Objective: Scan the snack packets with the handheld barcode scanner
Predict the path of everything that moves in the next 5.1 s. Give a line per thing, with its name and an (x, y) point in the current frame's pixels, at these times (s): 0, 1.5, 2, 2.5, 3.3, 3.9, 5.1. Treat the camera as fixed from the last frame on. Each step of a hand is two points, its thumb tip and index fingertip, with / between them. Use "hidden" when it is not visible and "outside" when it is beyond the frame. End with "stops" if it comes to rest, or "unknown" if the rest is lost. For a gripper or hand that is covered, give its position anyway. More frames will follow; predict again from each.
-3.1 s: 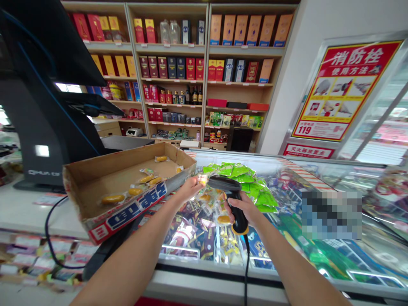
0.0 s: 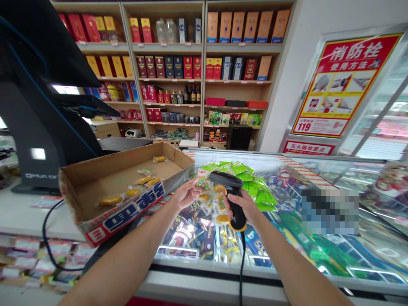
black and yellow barcode scanner: (234, 197) (242, 189) (241, 188) (240, 189) (232, 197) (228, 203) (231, 197)
clear-wrapped yellow snack packet: (159, 159) (159, 159) (170, 150) (180, 142) (197, 176) (198, 175) (198, 180)
right hand: (227, 195)/(225, 196) (236, 185)/(232, 183) (235, 185)/(232, 184) (234, 186)/(230, 184) (225, 194)/(222, 194) (220, 202)/(219, 201) (223, 195)/(222, 195)

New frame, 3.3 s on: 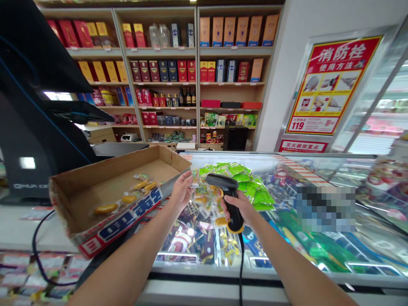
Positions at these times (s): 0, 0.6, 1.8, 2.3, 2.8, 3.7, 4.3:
clear-wrapped yellow snack packet: (141, 177) (141, 177) (141, 177) hidden hidden (194, 185) (195, 186)
left hand: (195, 177)/(192, 173) (195, 176)/(190, 180) (195, 180)/(195, 181) unknown
right hand: (223, 196)/(220, 196) (218, 204)/(217, 203) (221, 197)/(220, 197) (222, 195)/(221, 196) (222, 195)/(221, 196) (219, 202)/(218, 203) (218, 203)/(220, 206)

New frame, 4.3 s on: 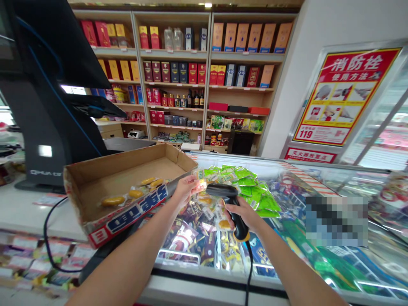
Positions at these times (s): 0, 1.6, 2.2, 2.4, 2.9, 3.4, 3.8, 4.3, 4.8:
clear-wrapped yellow snack packet: (147, 181) (167, 152) (196, 181) (199, 181) (199, 181) (198, 183) hidden hidden hidden
left hand: (203, 181)/(198, 179) (170, 155)/(170, 152) (199, 187)/(196, 175) (200, 188)/(199, 175) (202, 189)/(200, 176) (198, 183)/(196, 173) (200, 173)/(199, 175) (172, 155)/(169, 161) unknown
right hand: (224, 205)/(225, 208) (228, 199)/(225, 200) (227, 201)/(223, 200) (226, 201)/(223, 201) (227, 202)/(225, 203) (227, 201)/(226, 203) (229, 198)/(225, 198) stops

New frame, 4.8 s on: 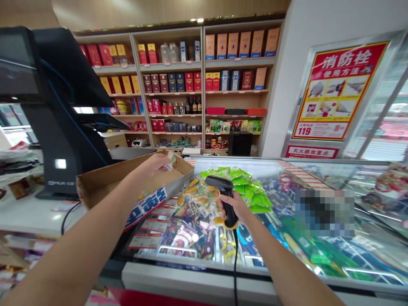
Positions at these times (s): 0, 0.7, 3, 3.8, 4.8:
clear-wrapped yellow snack packet: (137, 197) (137, 197) hidden (193, 180) (199, 182)

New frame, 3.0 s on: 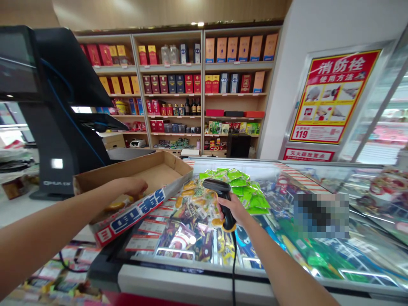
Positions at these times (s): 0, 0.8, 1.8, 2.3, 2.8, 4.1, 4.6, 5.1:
clear-wrapped yellow snack packet: hidden (191, 181) (198, 183) (199, 183) (197, 189) hidden hidden hidden
clear-wrapped yellow snack packet: hidden (141, 195) (141, 195) (141, 195) (141, 195) (145, 189) (165, 163) (192, 183)
left hand: (153, 168)/(145, 171) (191, 178)/(188, 175) (201, 188)/(198, 181) (199, 187)/(196, 181) (199, 190)/(199, 188) (144, 194)/(141, 191) (175, 164)/(169, 160) (195, 185)/(192, 177)

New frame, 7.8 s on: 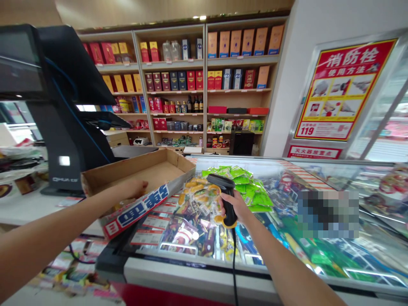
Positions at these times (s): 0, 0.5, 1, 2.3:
black and yellow barcode scanner: (227, 197) (228, 197) (226, 199) (236, 189)
clear-wrapped yellow snack packet: hidden (190, 177) (193, 182) (196, 170)
right hand: (220, 193)/(219, 195) (222, 194)/(219, 194) (219, 197)/(217, 197) (231, 184)/(229, 186)

